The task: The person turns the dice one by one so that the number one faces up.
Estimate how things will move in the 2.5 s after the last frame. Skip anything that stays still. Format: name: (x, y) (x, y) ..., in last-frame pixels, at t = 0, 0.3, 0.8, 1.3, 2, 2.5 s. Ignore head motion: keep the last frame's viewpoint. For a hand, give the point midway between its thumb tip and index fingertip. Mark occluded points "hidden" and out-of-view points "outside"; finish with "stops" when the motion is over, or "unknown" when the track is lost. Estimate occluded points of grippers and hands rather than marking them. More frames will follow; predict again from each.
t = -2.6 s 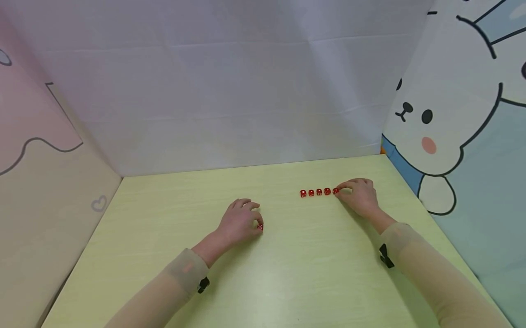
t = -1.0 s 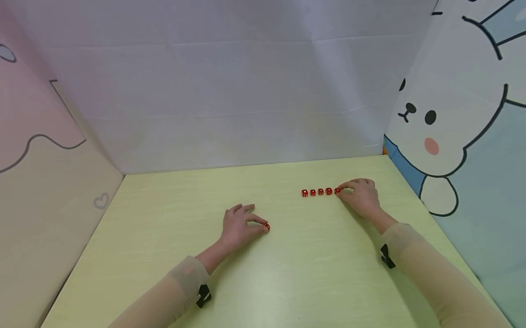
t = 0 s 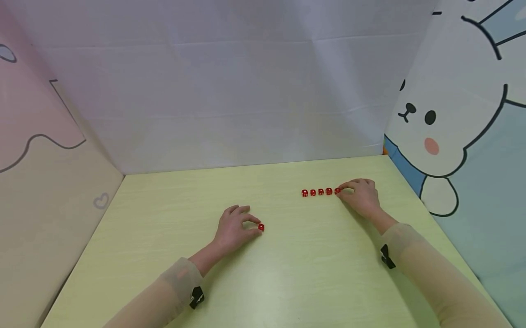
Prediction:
small red die: (261, 227) (261, 227) (267, 218) (282, 201) (294, 192) (295, 192)
left hand: (259, 229) (259, 229) (264, 221) (280, 203) (292, 193) (294, 193)

